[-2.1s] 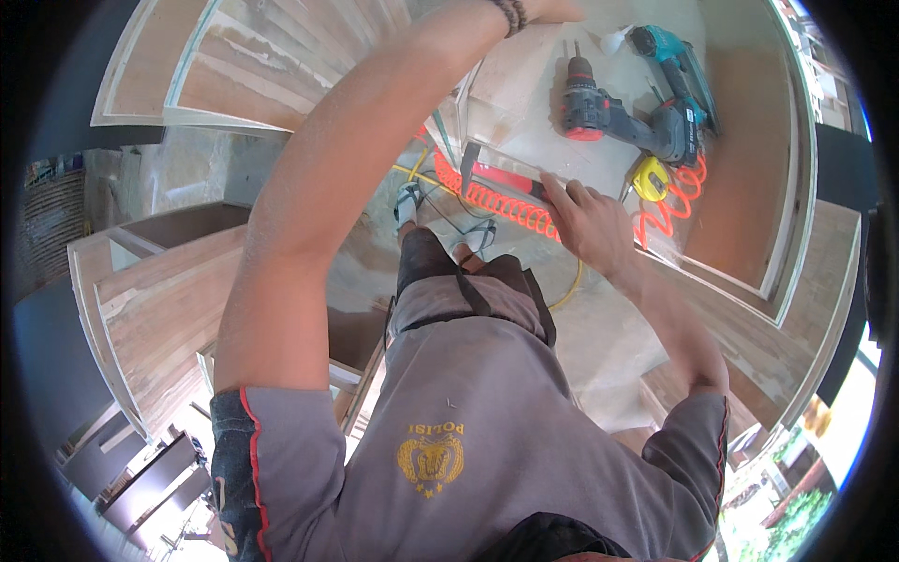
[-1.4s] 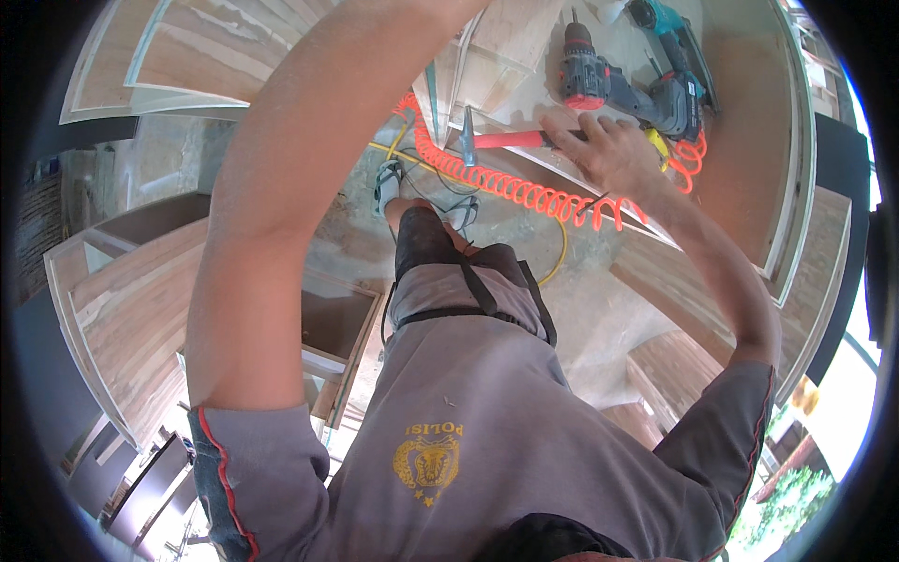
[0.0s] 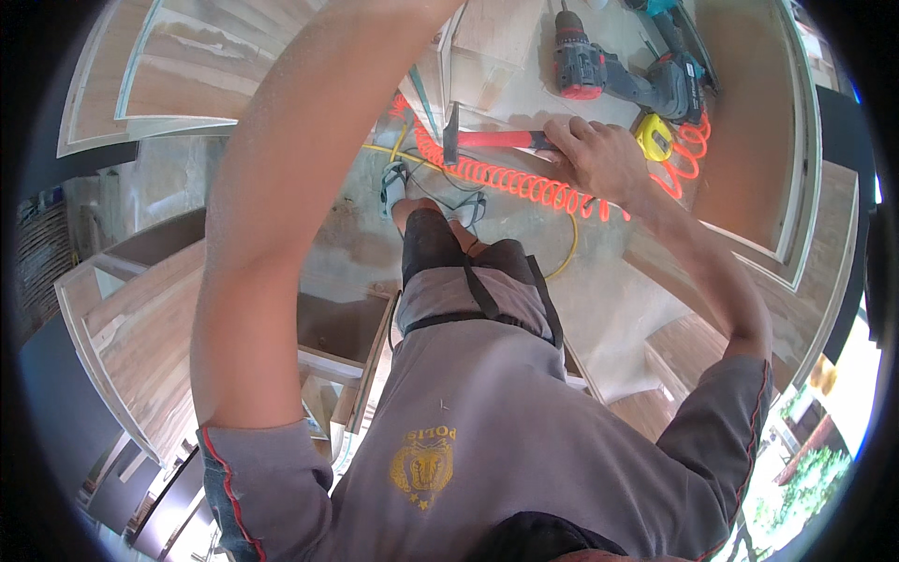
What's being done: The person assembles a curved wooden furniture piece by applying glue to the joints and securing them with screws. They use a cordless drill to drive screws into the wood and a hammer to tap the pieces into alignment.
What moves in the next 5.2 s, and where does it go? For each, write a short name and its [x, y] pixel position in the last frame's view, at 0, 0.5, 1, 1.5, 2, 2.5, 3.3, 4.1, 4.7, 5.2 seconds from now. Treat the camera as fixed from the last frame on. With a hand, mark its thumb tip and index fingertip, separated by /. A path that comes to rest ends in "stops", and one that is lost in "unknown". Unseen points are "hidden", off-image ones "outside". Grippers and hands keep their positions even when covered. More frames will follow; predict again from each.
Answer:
red-handled hammer: [500, 139] [500, 145] [501, 154] [500, 180] [504, 144] [537, 171] [689, 196] [665, 217] [681, 206] hidden
left hand: outside outside outside outside outside outside outside [310, 96]/[311, 75] [373, 30]/[373, 6] [374, 90]/[340, 69]
right hand: [554, 161]/[554, 137] [545, 163]/[559, 142] [540, 172]/[560, 150] [552, 181]/[565, 158] [557, 161]/[574, 134] [581, 188]/[604, 167] [667, 234]/[684, 220] [644, 251]/[658, 239] [667, 220]/[690, 209] [628, 110]/[613, 55]

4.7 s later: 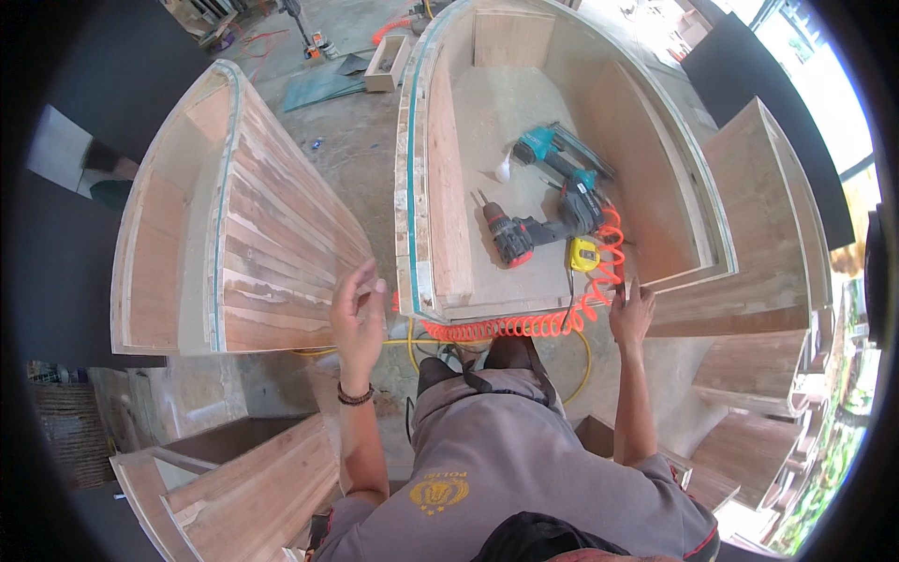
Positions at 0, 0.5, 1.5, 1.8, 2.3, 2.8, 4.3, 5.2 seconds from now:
red-handled hammer: [627, 278] hidden hidden hidden hidden hidden hidden [618, 322]
grey and red cordless drill: [541, 232] [536, 225] [543, 211] [577, 262] [521, 397] [502, 403] [548, 422] [609, 191]
blue screw: hidden hidden hidden hidden hidden hidden outside [520, 131]
left hand: [378, 284]/[370, 265] [394, 323]/[369, 314] outside outside outside [397, 552]/[398, 550] outside [512, 127]/[515, 126]
right hand: [622, 295]/[634, 275] [555, 239]/[526, 206] [560, 228]/[536, 212] [593, 278]/[577, 262] [540, 394]/[542, 383] [522, 400]/[524, 394] [546, 403]/[533, 363] [600, 209]/[583, 186]

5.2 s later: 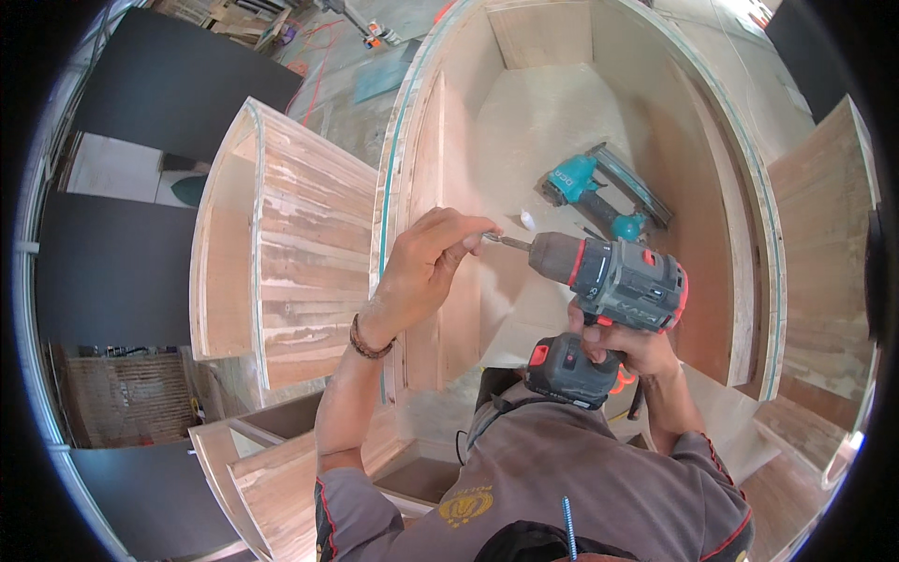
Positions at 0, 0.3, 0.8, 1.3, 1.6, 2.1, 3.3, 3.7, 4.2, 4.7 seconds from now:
grey and red cordless drill: [601, 318] [598, 287] [595, 221] [552, 132] stops
blue screw: [490, 236] [487, 200] [494, 155] [466, 93] [459, 97] stops
left hand: [476, 235]/[488, 225] [474, 203]/[487, 197] [472, 163]/[484, 152] [457, 98]/[458, 97] [453, 104]/[453, 103] [455, 94]/[457, 96] [454, 106]/[449, 102] stops
right hand: [585, 338]/[579, 296] [583, 306]/[575, 266] [586, 232]/[578, 212] [533, 113]/[530, 112] [529, 116]/[525, 115] stops

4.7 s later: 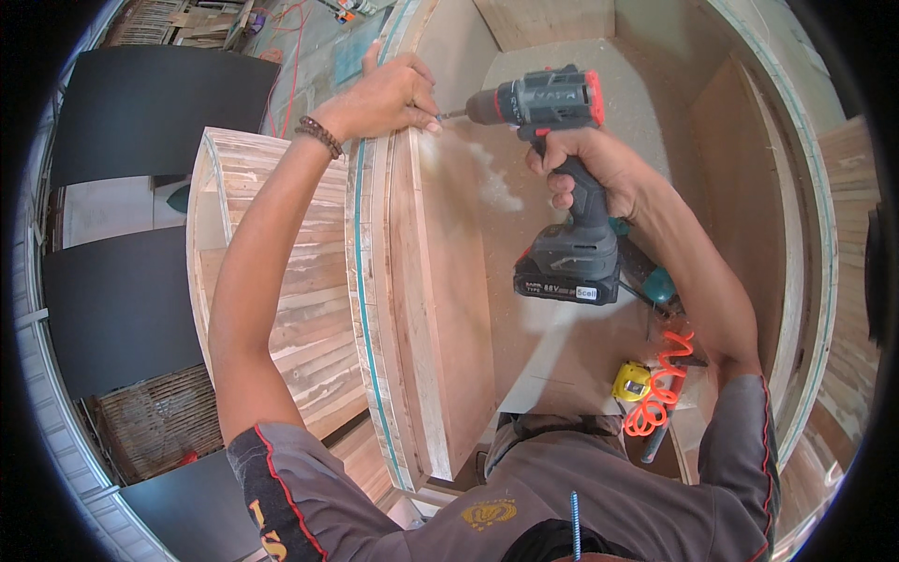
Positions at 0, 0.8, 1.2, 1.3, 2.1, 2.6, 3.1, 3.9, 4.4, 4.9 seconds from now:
grey and red cordless drill: [573, 169] [572, 169] [572, 169] [572, 169] [563, 174] [570, 162] [562, 163] [552, 165] stops
left hand: [433, 129]/[428, 121] [432, 129]/[426, 122] [433, 129]/[429, 121] [433, 129]/[428, 122] [434, 115]/[437, 52] [424, 151]/[378, 128] stops
right hand: [547, 160]/[537, 150] [545, 160]/[537, 154] [546, 162]/[535, 149] [545, 161]/[538, 153] [540, 162]/[527, 149] [546, 160]/[515, 134] [540, 159]/[527, 145] [527, 159]/[516, 146] stops

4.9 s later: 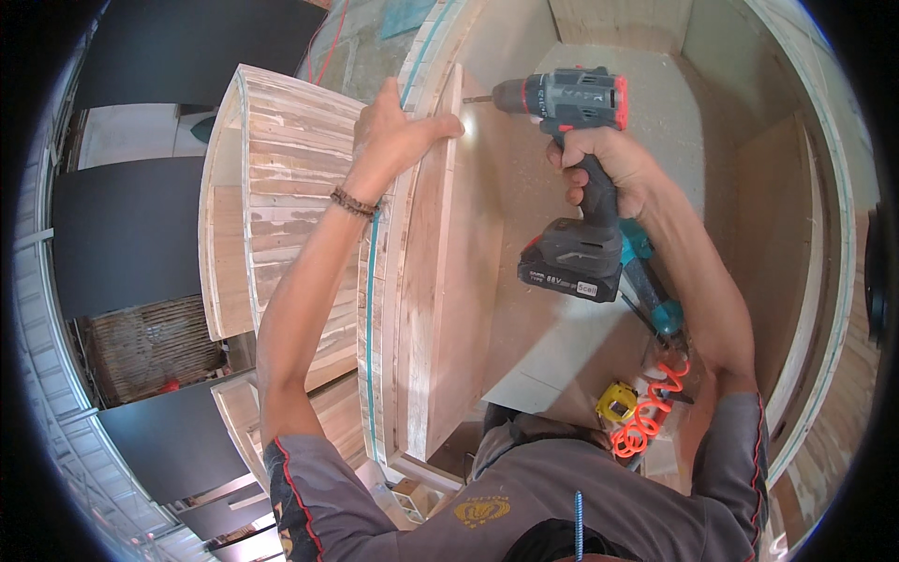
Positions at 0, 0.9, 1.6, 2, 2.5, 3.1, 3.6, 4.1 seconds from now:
grey and red cordless drill: [584, 169] [581, 169] [731, 355] [680, 270] [578, 173] [580, 155] [591, 178] [648, 206]
blue screw: [579, 524] [579, 524] [579, 524] [579, 524] [579, 524] [579, 524] [667, 500] [507, 254]
small white glue bottle: hidden hidden [559, 279] [540, 255] [523, 294] [524, 305] stops
left hand: [456, 126]/[416, 95] [453, 123]/[413, 91] [542, 228]/[488, 202] [556, 254]/[533, 234] [543, 294]/[515, 280] [531, 423]/[518, 403] outside [527, 395]/[508, 356]
right hand: [565, 159]/[556, 142] [554, 154]/[540, 137] [735, 340]/[733, 298] [664, 251]/[658, 210] [550, 151]/[546, 134] [560, 139]/[551, 124] [571, 158]/[557, 138] [629, 192]/[610, 145]

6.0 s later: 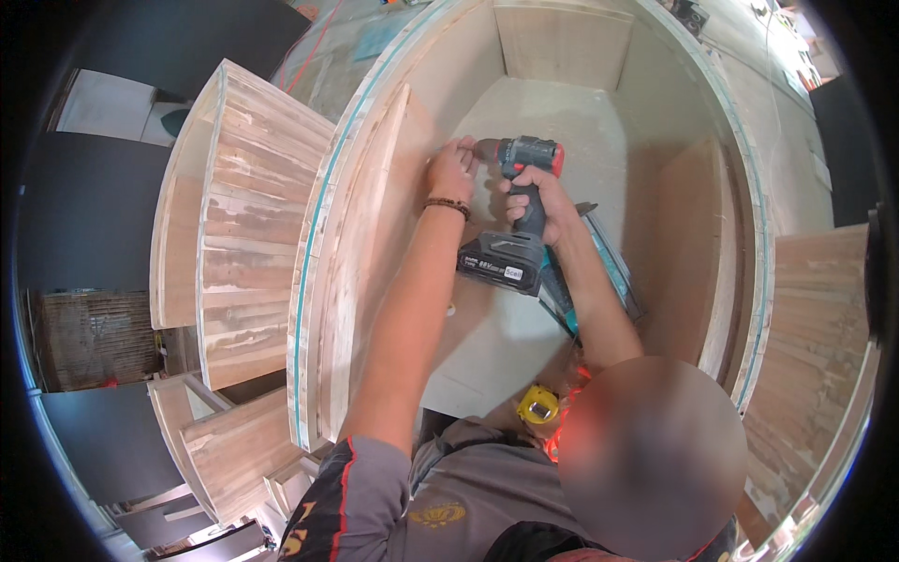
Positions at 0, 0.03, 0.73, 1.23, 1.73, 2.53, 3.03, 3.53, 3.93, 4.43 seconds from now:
grey and red cordless drill: [523, 204] [522, 205] [518, 206] [515, 205] [514, 203] [518, 196] [510, 197] [507, 196] stops
left hand: [448, 140]/[460, 137] [448, 140]/[460, 136] [447, 141]/[458, 138] [463, 140]/[470, 149] [404, 121]/[350, 102] [403, 121]/[343, 95] [399, 117]/[343, 98] [401, 115]/[344, 88] [404, 117]/[345, 95] [412, 109]/[362, 86]
right hand: [515, 180]/[507, 176] [516, 180]/[507, 176] [513, 182]/[504, 177] [507, 178]/[497, 184] [504, 181]/[500, 179] [501, 172]/[496, 172] [495, 172]/[494, 169] [489, 169]/[485, 169] stops

